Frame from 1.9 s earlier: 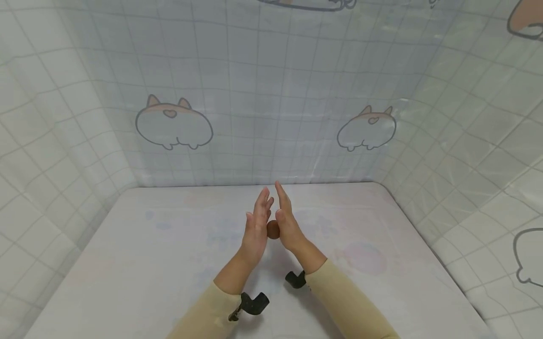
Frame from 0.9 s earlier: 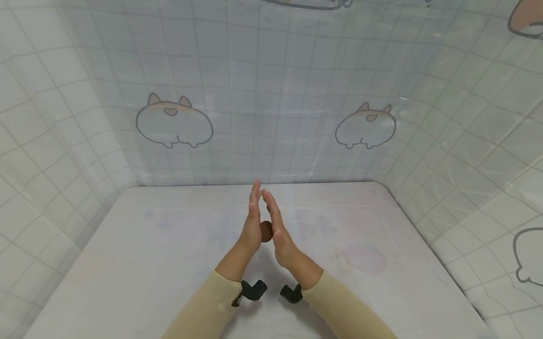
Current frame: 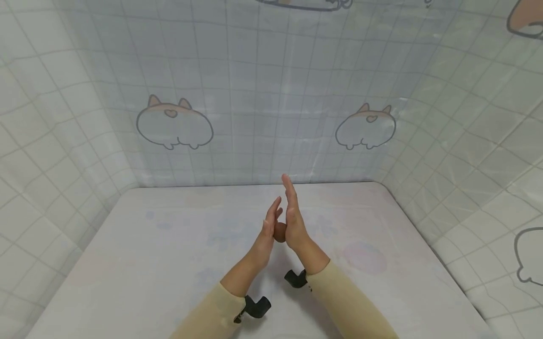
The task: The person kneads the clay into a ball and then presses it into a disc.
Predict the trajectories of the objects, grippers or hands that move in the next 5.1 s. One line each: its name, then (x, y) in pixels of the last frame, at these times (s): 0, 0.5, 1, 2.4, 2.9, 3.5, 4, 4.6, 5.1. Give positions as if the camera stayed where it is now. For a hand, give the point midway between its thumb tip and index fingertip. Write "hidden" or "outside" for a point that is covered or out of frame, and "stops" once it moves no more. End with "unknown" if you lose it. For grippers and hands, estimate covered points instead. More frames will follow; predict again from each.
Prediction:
brown lump of clay: (280, 232) (275, 231) (267, 231) (273, 225) (264, 226) (268, 229) stops
left hand: (265, 207) (258, 202) (248, 191) (250, 195) (242, 187) (256, 194) (264, 201) (255, 195) (257, 195)
right hand: (281, 193) (274, 201) (265, 210) (270, 189) (260, 204) (266, 203) (269, 190) (269, 193) (265, 203)

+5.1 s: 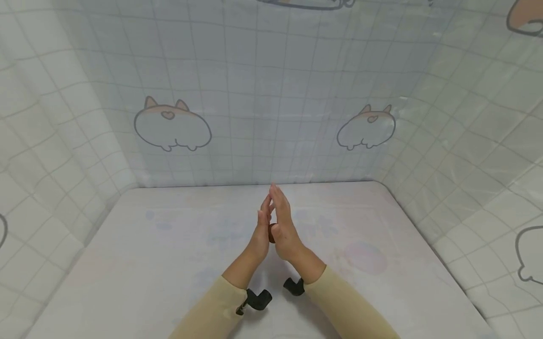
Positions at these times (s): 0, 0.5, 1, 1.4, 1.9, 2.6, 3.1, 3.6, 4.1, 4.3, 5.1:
right hand: (267, 208) (276, 194) (265, 205) (261, 214) (266, 204) (269, 196) (260, 213) (263, 218) (269, 201) (272, 198) (266, 212)

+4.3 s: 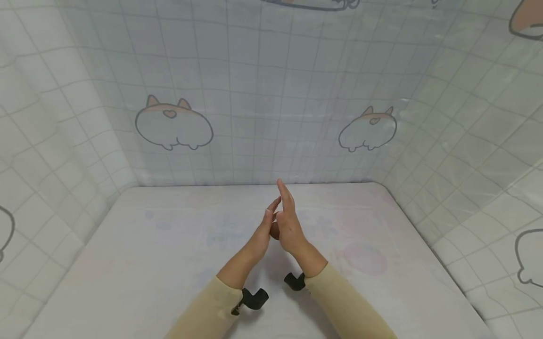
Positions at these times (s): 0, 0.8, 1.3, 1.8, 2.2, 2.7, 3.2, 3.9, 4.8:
left hand: (266, 203) (252, 192) (261, 198) (272, 208) (266, 202) (267, 201) (263, 201) (248, 192) (266, 203)
right hand: (273, 198) (267, 212) (275, 208) (285, 192) (278, 200) (277, 209) (276, 202) (262, 220) (272, 203)

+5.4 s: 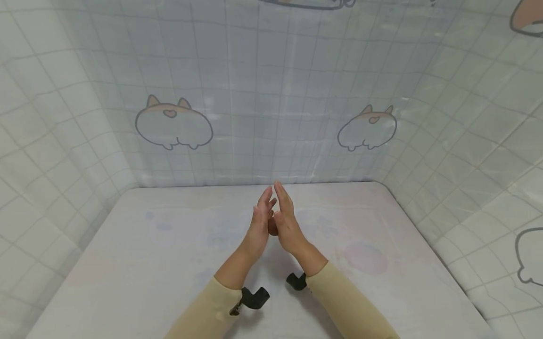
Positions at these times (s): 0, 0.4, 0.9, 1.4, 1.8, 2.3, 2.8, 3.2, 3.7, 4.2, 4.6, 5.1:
brown lump of clay: (272, 227) (269, 227) (267, 234) (272, 232) (274, 230) (267, 227) (268, 229) (274, 231) (272, 233) (262, 233) (262, 233) (267, 232)
left hand: (256, 195) (250, 193) (248, 194) (264, 203) (264, 201) (250, 194) (252, 195) (263, 203) (258, 203) (241, 196) (245, 197) (255, 200)
right hand: (269, 200) (265, 209) (261, 224) (268, 208) (270, 199) (262, 206) (263, 212) (273, 201) (267, 202) (256, 218) (254, 220) (262, 200)

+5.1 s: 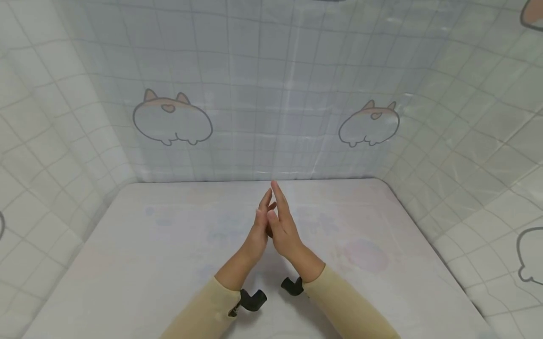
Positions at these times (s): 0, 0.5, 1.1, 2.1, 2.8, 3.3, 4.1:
left hand: (257, 198) (248, 194) (243, 197) (224, 225) (209, 228) (209, 226) (205, 227)
right hand: (264, 197) (257, 200) (267, 199) (285, 219) (292, 223) (285, 225) unknown

